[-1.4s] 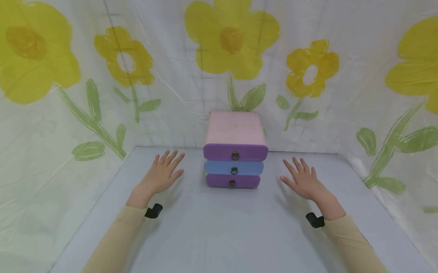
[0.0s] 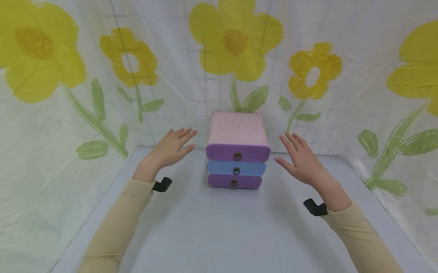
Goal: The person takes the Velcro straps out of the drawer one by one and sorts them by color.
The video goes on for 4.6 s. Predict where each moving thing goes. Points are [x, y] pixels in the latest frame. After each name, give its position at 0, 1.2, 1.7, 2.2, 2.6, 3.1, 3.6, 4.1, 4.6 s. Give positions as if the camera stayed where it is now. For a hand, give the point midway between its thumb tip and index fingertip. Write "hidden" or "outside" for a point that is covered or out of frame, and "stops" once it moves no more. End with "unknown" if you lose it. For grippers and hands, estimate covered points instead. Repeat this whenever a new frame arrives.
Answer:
purple drawer with ring pull: [238, 152] [238, 152] [238, 152] [238, 152] [238, 153] [238, 154] [238, 157] [238, 162] [238, 167]
left hand: [193, 139] [208, 136] stops
right hand: [276, 147] [245, 159] [237, 163] [234, 161] [234, 160] [235, 162] [236, 168] [236, 175] [236, 179]

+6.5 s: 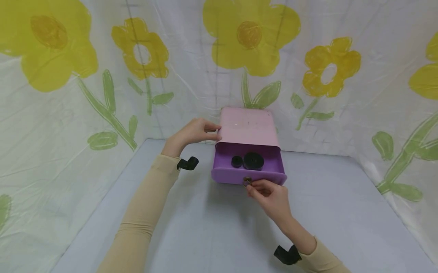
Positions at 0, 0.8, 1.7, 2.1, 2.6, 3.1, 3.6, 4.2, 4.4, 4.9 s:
right hand: [246, 190] [263, 181] [269, 157] [262, 154] [254, 156] [251, 158] [249, 161] stops

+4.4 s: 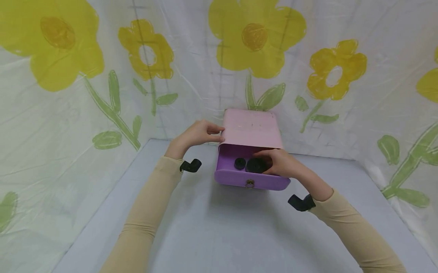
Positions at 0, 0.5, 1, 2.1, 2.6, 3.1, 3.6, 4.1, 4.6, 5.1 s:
large black Velcro roll: [257, 165] [257, 164] [259, 162] [280, 156] [295, 155] [303, 159] [304, 163] [304, 167] [301, 169] [297, 168]
right hand: [254, 166] [253, 165] [256, 163] [279, 156] [294, 155] [302, 158] [302, 162] [301, 166] [298, 167] [294, 167]

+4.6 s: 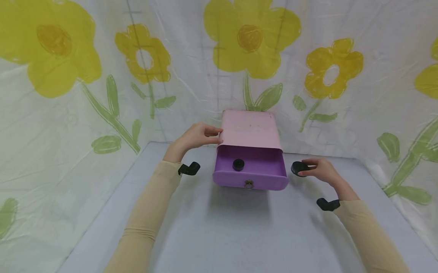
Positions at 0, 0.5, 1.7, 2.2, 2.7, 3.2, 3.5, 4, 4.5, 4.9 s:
right hand: [298, 167] [294, 167] [293, 170] [298, 166] [301, 164] [299, 162] [294, 159] [283, 155] [270, 154] [253, 157]

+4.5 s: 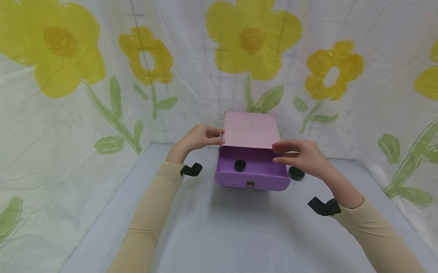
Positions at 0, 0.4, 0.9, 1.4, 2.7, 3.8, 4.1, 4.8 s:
small black Velcro roll: [240, 165] [240, 165] [240, 165] [240, 165] [241, 166] [266, 158] [275, 155] [297, 155]
right hand: [271, 154] [255, 158] [244, 164] [239, 165] [239, 167] [265, 159] [275, 157] [296, 156]

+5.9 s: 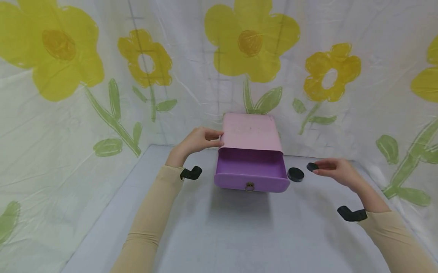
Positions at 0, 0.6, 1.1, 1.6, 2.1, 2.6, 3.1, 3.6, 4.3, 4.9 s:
small black Velcro roll: [312, 167] [315, 171] [313, 172] [310, 173] [309, 176] stops
right hand: [312, 167] [314, 172] [312, 173] [309, 175] [309, 179] [308, 179] [308, 179] [312, 178] [309, 173] [297, 170]

